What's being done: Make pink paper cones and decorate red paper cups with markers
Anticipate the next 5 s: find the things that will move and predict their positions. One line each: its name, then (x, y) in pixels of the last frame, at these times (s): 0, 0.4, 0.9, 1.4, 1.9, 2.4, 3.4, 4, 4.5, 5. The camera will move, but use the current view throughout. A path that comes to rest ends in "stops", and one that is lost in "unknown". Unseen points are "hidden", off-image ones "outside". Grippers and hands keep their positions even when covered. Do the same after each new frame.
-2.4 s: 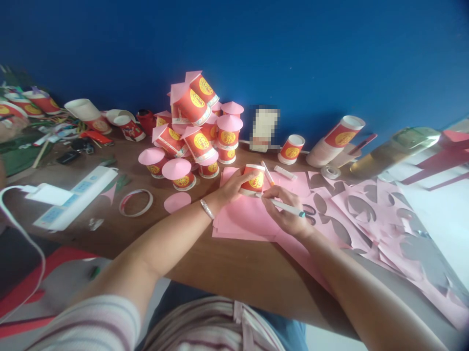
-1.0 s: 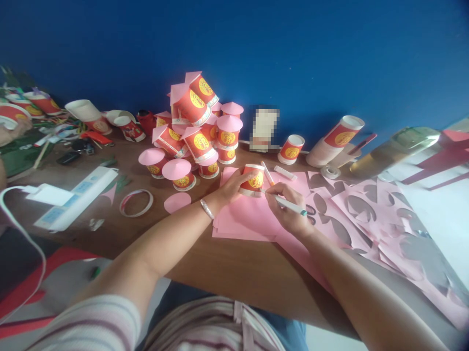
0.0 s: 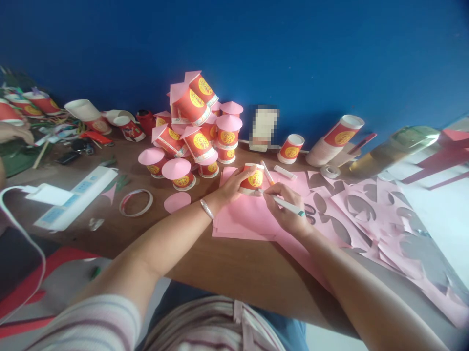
white marker with green end: (289, 206) (289, 205) (287, 207) (288, 207) (287, 207) (287, 207) (293, 206) (289, 205) (293, 197) (291, 200)

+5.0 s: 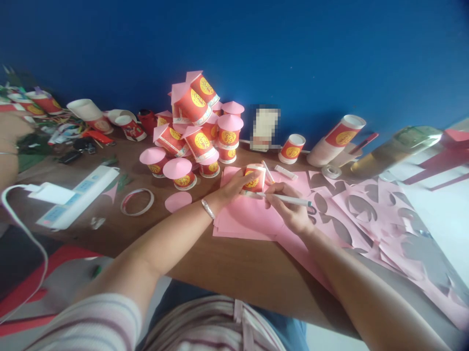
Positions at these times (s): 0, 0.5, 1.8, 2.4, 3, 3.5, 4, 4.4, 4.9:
white marker with green end: (292, 200) (290, 205) (287, 206) stops

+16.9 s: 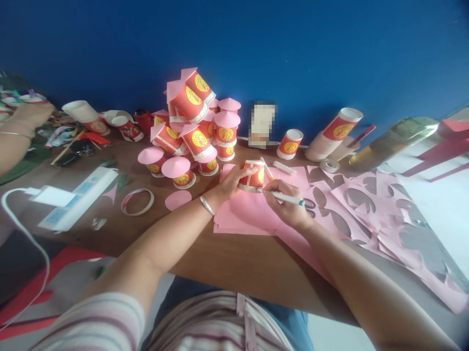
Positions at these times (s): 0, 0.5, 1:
white marker with green end: (287, 198) (287, 197) (297, 192)

